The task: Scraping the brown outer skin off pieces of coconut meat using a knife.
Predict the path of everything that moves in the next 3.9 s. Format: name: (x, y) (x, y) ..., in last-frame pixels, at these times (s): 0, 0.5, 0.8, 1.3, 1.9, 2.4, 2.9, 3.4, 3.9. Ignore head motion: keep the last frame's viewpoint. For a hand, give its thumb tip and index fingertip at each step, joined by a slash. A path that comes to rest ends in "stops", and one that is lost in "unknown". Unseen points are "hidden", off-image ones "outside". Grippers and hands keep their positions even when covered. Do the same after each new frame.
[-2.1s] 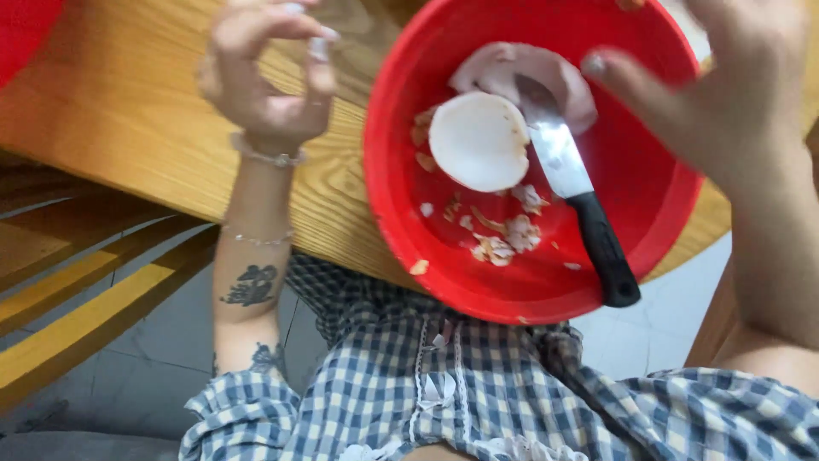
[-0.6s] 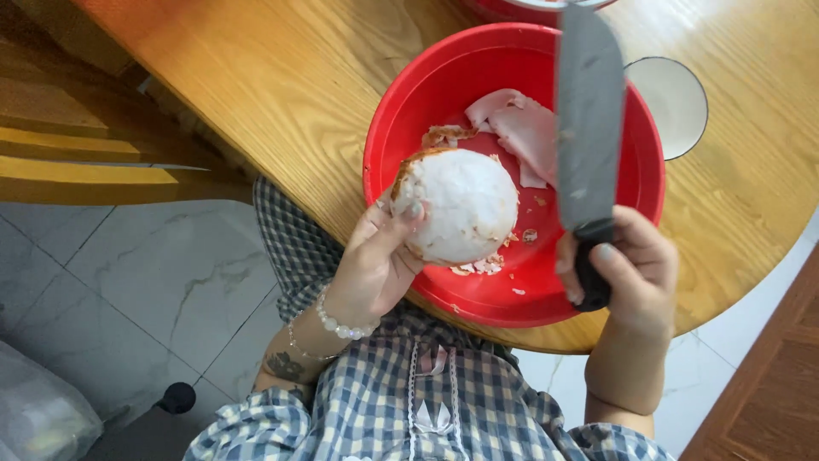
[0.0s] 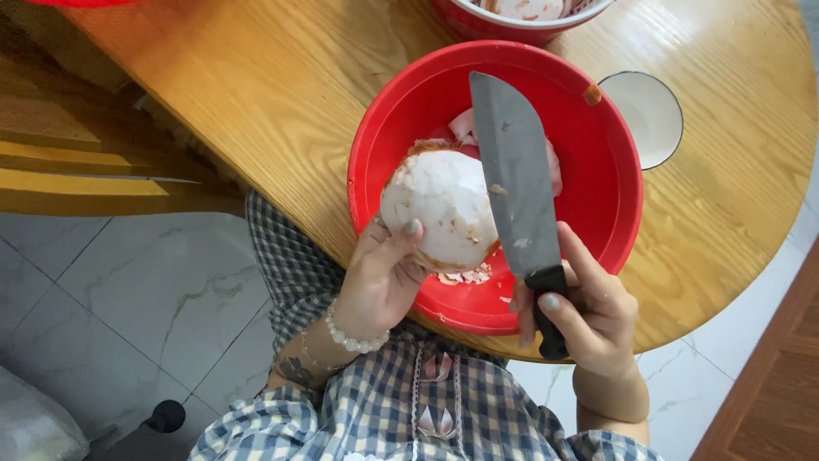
black-handled kitchen knife: (525, 218) (516, 217) (521, 214) (510, 221) (482, 242) (496, 229) (489, 233) (499, 227) (476, 246)
dome-shaped piece of coconut meat: (442, 210) (441, 214) (439, 229) (443, 220) (451, 223) (438, 223) (448, 227) (446, 222) (455, 223)
left hand: (417, 224)/(430, 184) (437, 240)/(445, 201) (427, 252)/(433, 200) (453, 254)/(453, 219) (454, 256)/(454, 226) (450, 255)/(453, 232) (455, 258)/(457, 234) (459, 266)/(460, 231) (465, 273)/(467, 253)
right hand: (549, 296)/(567, 226) (537, 297)/(557, 229) (540, 299)/(560, 230) (532, 300)/(550, 234) (517, 312)/(528, 252) (518, 308)/(534, 252) (516, 310)/(529, 254) (521, 307)/(538, 251) (507, 315)/(515, 262)

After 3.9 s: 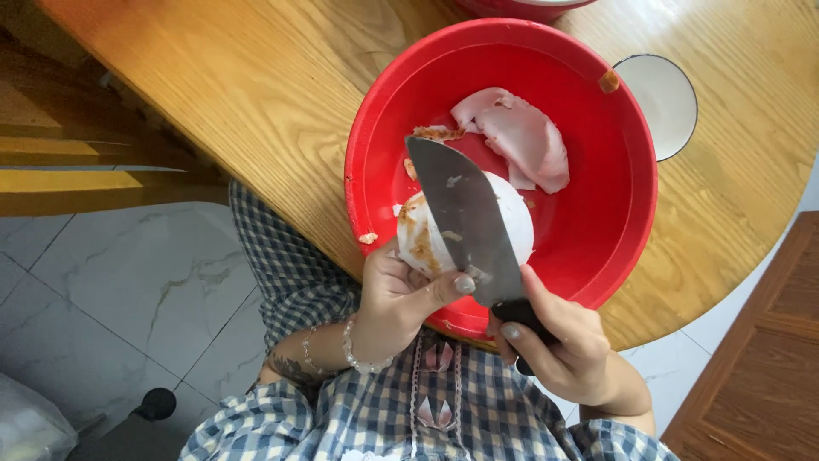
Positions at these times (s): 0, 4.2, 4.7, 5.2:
black-handled kitchen knife: (484, 252) (547, 188) stops
dome-shaped piece of coconut meat: (463, 230) (267, 216) (269, 216) (284, 220)
left hand: (472, 282)/(473, 258) (243, 244)/(251, 204) (248, 245)/(256, 205) (260, 250)/(271, 200)

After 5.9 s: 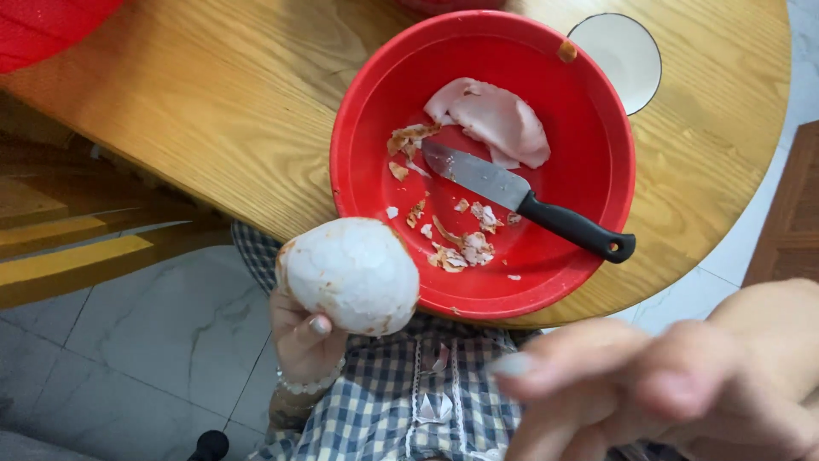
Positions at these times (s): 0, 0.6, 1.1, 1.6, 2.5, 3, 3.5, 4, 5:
black-handled kitchen knife: (518, 197) (530, 197) (598, 163) (528, 209) (515, 233) (538, 212) (519, 226) (499, 247) (523, 232)
dome-shaped piece of coconut meat: (348, 275) (424, 265) (450, 219) (455, 227) (461, 236) (470, 246) (471, 245) (470, 248) (465, 249)
left hand: (328, 316)/(319, 252) (418, 300)/(412, 245) (441, 253)/(437, 211) (459, 268)/(452, 229) (465, 277)/(468, 257) (471, 282)/(472, 260) (474, 284)/(476, 260) (477, 281)/(488, 280) (466, 288)/(465, 266)
right hand: (806, 458)/(660, 399) (552, 233)/(545, 199) (610, 235)/(594, 183) (562, 286)/(571, 229) (559, 298)/(553, 239) (570, 289)/(583, 233) (561, 297)/(566, 244) (547, 308)/(544, 258) (559, 302)/(565, 248)

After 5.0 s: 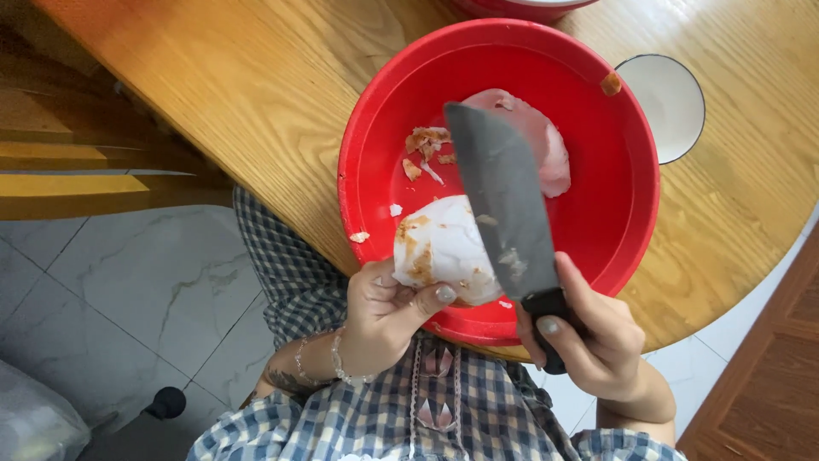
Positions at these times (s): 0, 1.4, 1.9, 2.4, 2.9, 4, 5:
black-handled kitchen knife: (516, 238) (511, 240) (494, 247) (488, 251) (487, 259) (522, 237) (491, 254)
left hand: (448, 292)/(452, 269) (453, 293)/(458, 269) (448, 291)/(453, 270) (451, 290)/(458, 275) (462, 302)/(473, 303) (454, 306)/(463, 277) (449, 302)/(459, 280)
right hand: (548, 320)/(560, 261) (544, 322)/(560, 268) (534, 329)/(543, 272) (532, 326)/(537, 278) (528, 331)/(530, 280) (548, 327)/(564, 266) (533, 332)/(540, 277)

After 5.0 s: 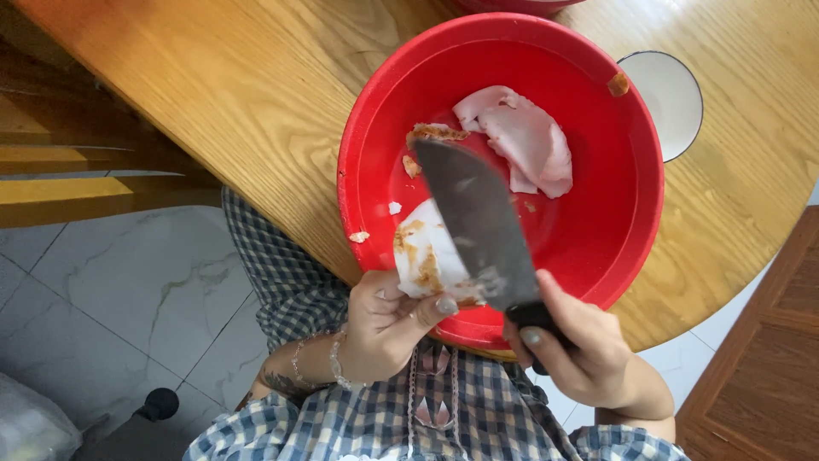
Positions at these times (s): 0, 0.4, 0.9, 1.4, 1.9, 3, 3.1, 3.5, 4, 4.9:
black-handled kitchen knife: (493, 252) (509, 243) (504, 245) (498, 253) (496, 260) (485, 266) (511, 250) (511, 243) (504, 246) (506, 258)
dome-shaped piece of coconut meat: (453, 250) (449, 244) (449, 245) (456, 254) (467, 261) (473, 244) (457, 245) (449, 231) (453, 233) (472, 241)
left hand: (452, 302)/(461, 279) (447, 297)/(461, 268) (445, 294)/(459, 266) (448, 299)/(462, 275) (456, 301)/(470, 284) (463, 296)/(475, 273) (443, 295)/(451, 280) (444, 286)/(460, 251) (446, 276)/(460, 239) (468, 298)/(487, 277)
right hand: (535, 330)/(543, 276) (543, 325)/(555, 269) (540, 327)/(553, 270) (538, 331)/(547, 281) (536, 333)/(545, 286) (526, 336)/(531, 284) (542, 334)/(555, 278) (542, 329)/(558, 278) (534, 327)/(552, 281) (536, 343)/(555, 290)

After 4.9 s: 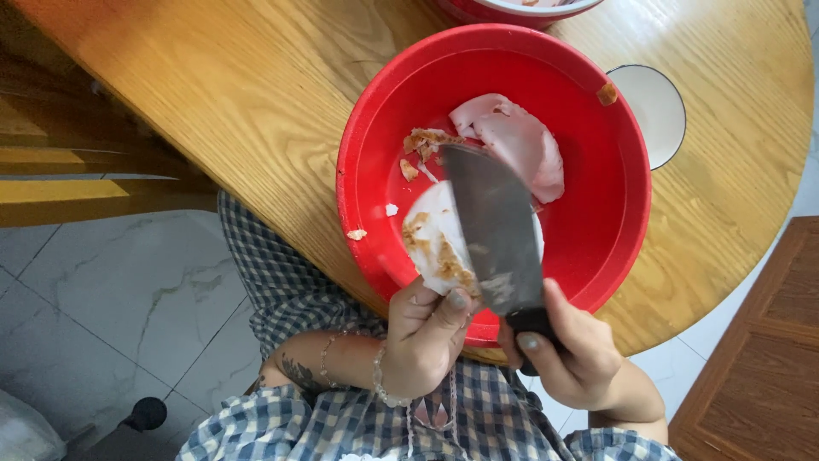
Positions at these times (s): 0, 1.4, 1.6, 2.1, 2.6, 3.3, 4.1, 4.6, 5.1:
black-handled kitchen knife: (502, 256) (497, 245) (494, 249) (481, 265) (531, 233) (546, 228) (534, 235) (520, 243) (516, 244)
left hand: (465, 296)/(484, 275) (452, 277)/(460, 286) (451, 275)/(468, 270) (447, 280)/(460, 291) (444, 282)/(449, 305) (448, 286)/(469, 248) (456, 292)/(469, 297) (455, 289)/(464, 305) (465, 294)/(495, 279)
right hand: (532, 339)/(550, 286) (531, 322)/(543, 273) (529, 322)/(535, 275) (523, 328)/(521, 284) (550, 323)/(572, 266) (558, 318)/(582, 259) (553, 325)/(573, 267) (547, 329)/(564, 268) (541, 328)/(560, 278)

